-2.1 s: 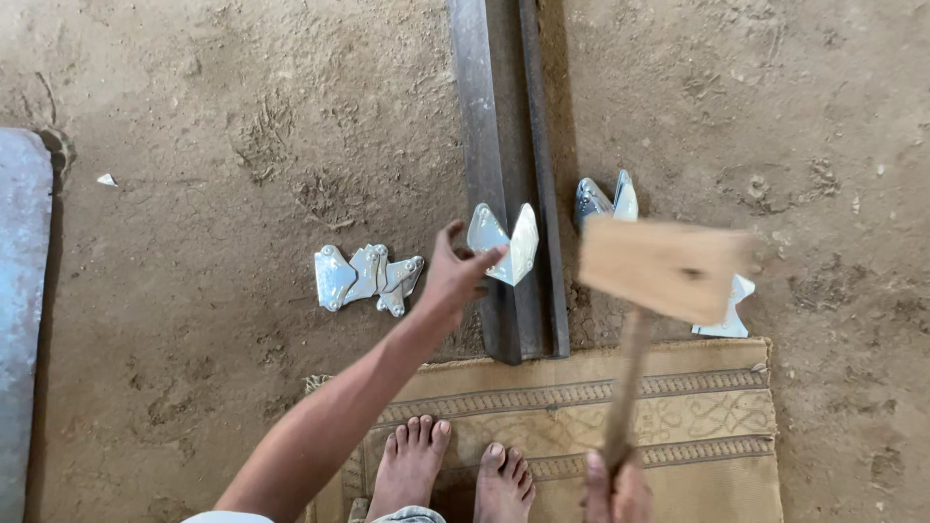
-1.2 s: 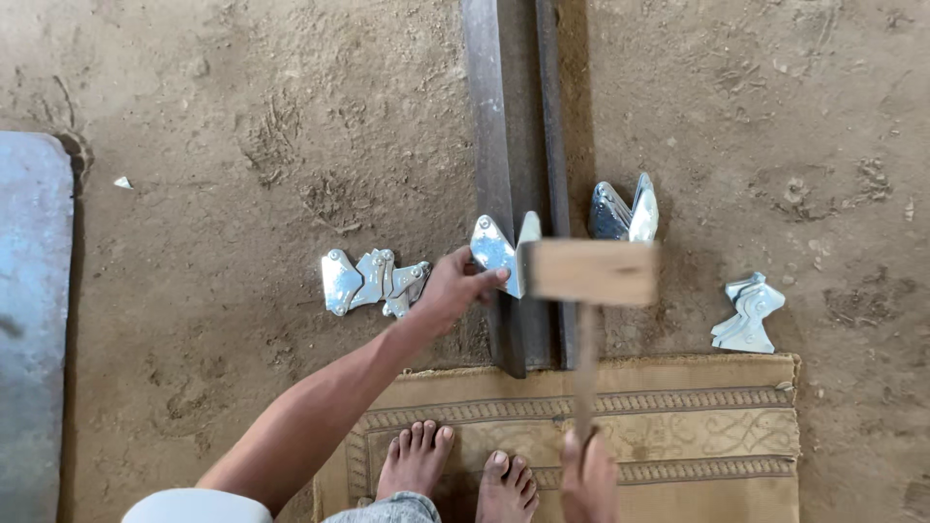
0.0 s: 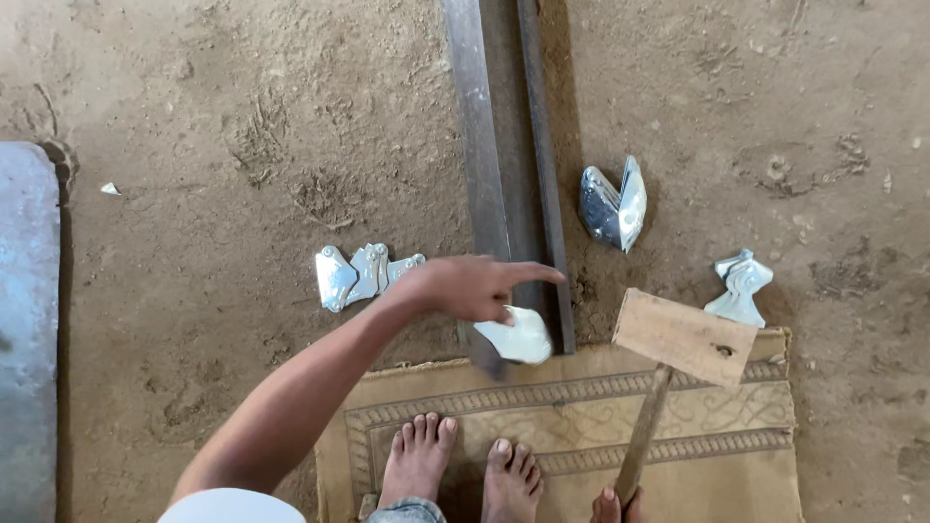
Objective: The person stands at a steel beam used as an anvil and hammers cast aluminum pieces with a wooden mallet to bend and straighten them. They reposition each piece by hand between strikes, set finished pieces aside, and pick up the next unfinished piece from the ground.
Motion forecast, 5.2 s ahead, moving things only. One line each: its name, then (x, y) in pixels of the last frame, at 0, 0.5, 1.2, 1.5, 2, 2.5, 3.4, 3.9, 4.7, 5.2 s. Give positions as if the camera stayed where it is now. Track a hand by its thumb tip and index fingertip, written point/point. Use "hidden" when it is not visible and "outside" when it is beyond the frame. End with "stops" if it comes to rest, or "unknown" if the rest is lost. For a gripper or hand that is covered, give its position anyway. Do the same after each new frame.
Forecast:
wooden mallet: (683, 338) (726, 268) (760, 509) (640, 312) (621, 300) stops
shiny winged aluminum piece: (516, 336) (518, 274) (516, 270) (515, 276) (602, 414) (563, 376) (550, 326) (625, 221) stops
shiny winged aluminum piece: (334, 278) (334, 278) (334, 278) (334, 278) (334, 278) (334, 278) (334, 278) (333, 286) (523, 340) (490, 230)
left hand: (500, 318)/(545, 276) (490, 242)/(489, 232) (497, 264)/(496, 256) (499, 262)/(493, 253) (567, 385)/(568, 321) (548, 364)/(540, 291) (494, 307)/(481, 252) (332, 291)/(333, 260) (501, 335)/(508, 338) (476, 230)/(484, 229)
right hand: (611, 472)/(615, 475) (626, 432)/(631, 434) (664, 474)/(647, 459) (569, 446)/(580, 444) (598, 377)/(614, 340) (536, 356)/(585, 299) (547, 321)/(597, 289) (612, 241)/(663, 212) (543, 374)/(538, 368) (555, 428)/(569, 414)

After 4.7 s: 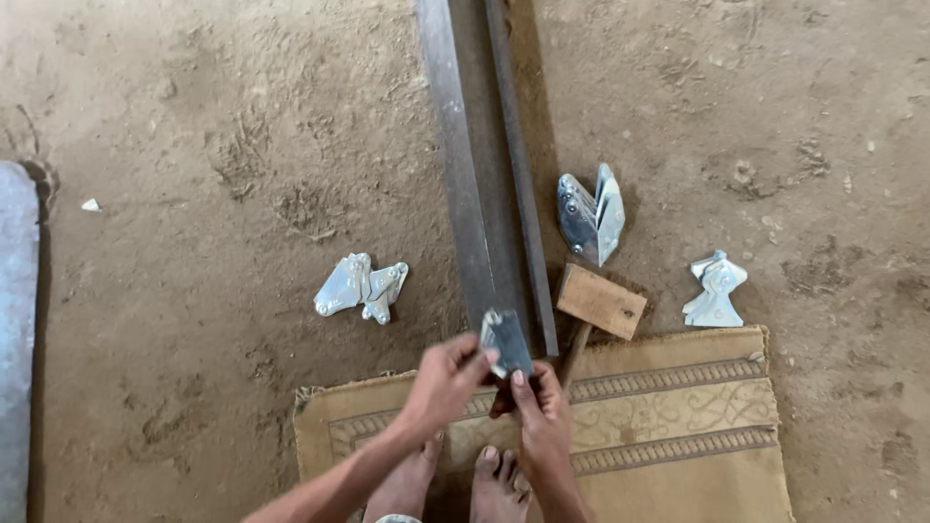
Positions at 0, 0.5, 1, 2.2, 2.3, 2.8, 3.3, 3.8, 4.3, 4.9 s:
wooden mallet: (600, 302) (602, 305) (847, 263) (566, 279) (621, 243) (653, 194) (614, 288) (622, 237) (552, 195) (660, 215)
shiny winged aluminum piece: (506, 344) (471, 238) (475, 240) (466, 237) (470, 238) (472, 242) (481, 229) (492, 235) stops
left hand: (485, 341)/(492, 345) (458, 239)/(467, 239) (465, 240)/(472, 234) (453, 245)/(440, 213) (459, 242)/(448, 214) (462, 245)/(464, 226) (478, 256)/(460, 208) (469, 229)/(481, 233) stops
right hand: (528, 379)/(524, 374) (545, 437)/(558, 423) (626, 419)/(626, 420) (556, 430)/(559, 431) (583, 425)/(583, 424) (588, 379)/(588, 381) (573, 439)/(585, 436) (592, 429)/(596, 420) (573, 385)/(585, 378) (597, 406)/(604, 402)

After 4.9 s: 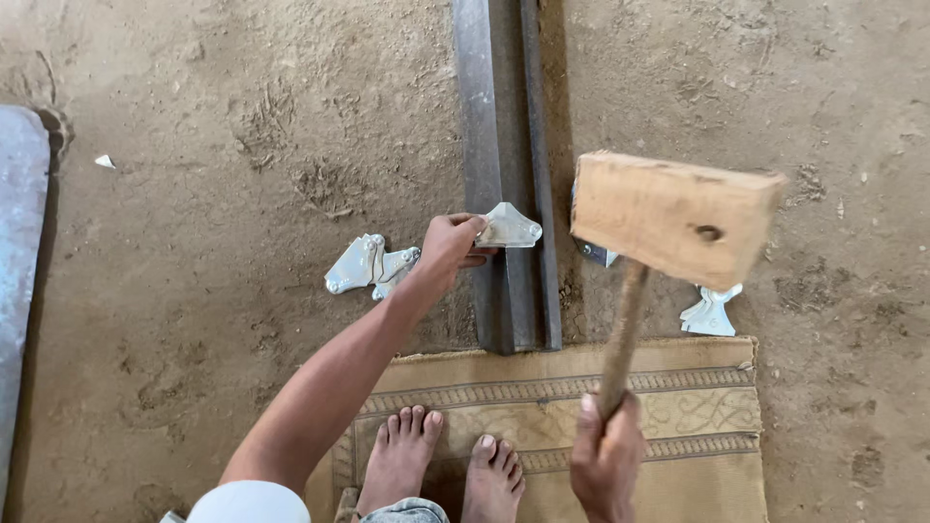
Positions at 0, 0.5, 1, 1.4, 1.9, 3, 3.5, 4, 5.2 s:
wooden mallet: (671, 221) (662, 250) (709, 240) (675, 277) (674, 301) (605, 345) (605, 345) (605, 345) (717, 272)
shiny winged aluminum piece: (506, 228) (513, 232) (511, 243) (500, 239) (504, 238) (558, 347) (534, 352) (697, 222) (672, 226)
shiny winged aluminum piece: (353, 264) (353, 264) (353, 264) (353, 264) (353, 264) (353, 264) (353, 264) (355, 267) (488, 237)
left hand: (480, 217)/(486, 221) (484, 193)/(483, 210) (473, 204)/(477, 215) (472, 201)/(479, 217) (515, 180)/(509, 169) (533, 267)/(553, 275) (540, 390)/(509, 370) (390, 290)/(363, 256) (477, 235)/(484, 231)
right hand: (594, 402)/(601, 399) (581, 389)/(582, 389) (590, 400)/(595, 401) (589, 416)/(584, 424) (578, 435)/(576, 436) (569, 419)/(605, 400) (524, 379)/(531, 373) (683, 239)/(686, 248) (611, 436)/(611, 428)

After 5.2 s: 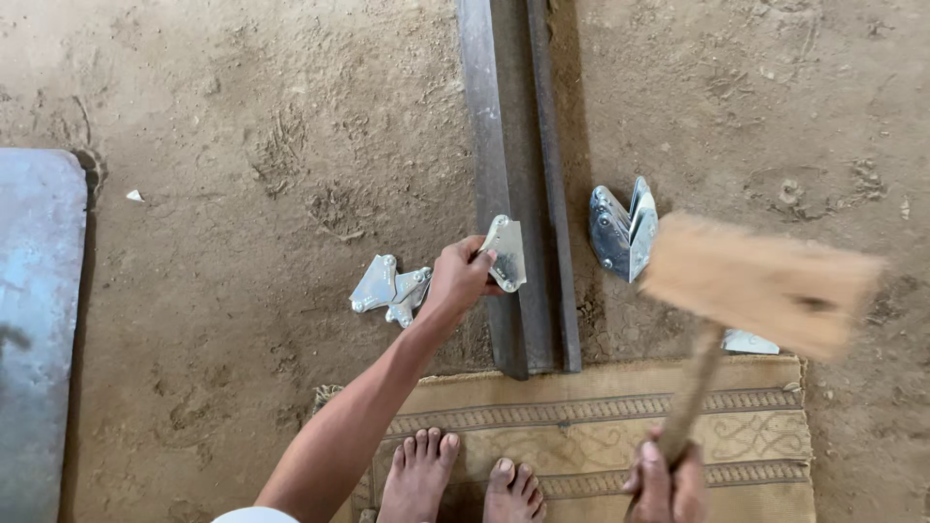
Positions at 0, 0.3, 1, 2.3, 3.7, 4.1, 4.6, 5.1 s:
wooden mallet: (756, 286) (548, 217) (577, 330) (667, 219) (828, 333) (833, 372) (805, 280) (774, 519)
shiny winged aluminum piece: (504, 253) (504, 261) (494, 277) (502, 253) (521, 255) (520, 253) (522, 251) (529, 271)
left hand: (493, 249)/(501, 245) (493, 248)/(499, 243) (473, 270)/(490, 264) (493, 255)/(493, 238) (496, 251)/(507, 249) (495, 249)/(504, 245) (490, 217)/(493, 235) (494, 233)/(497, 252)
right hand: (641, 460)/(641, 451) (593, 388)/(591, 389) (565, 463)/(577, 462) (605, 393)/(614, 392) (620, 426)/(629, 427) (615, 430)/(626, 430) (641, 450)/(644, 452) (703, 509)/(701, 501)

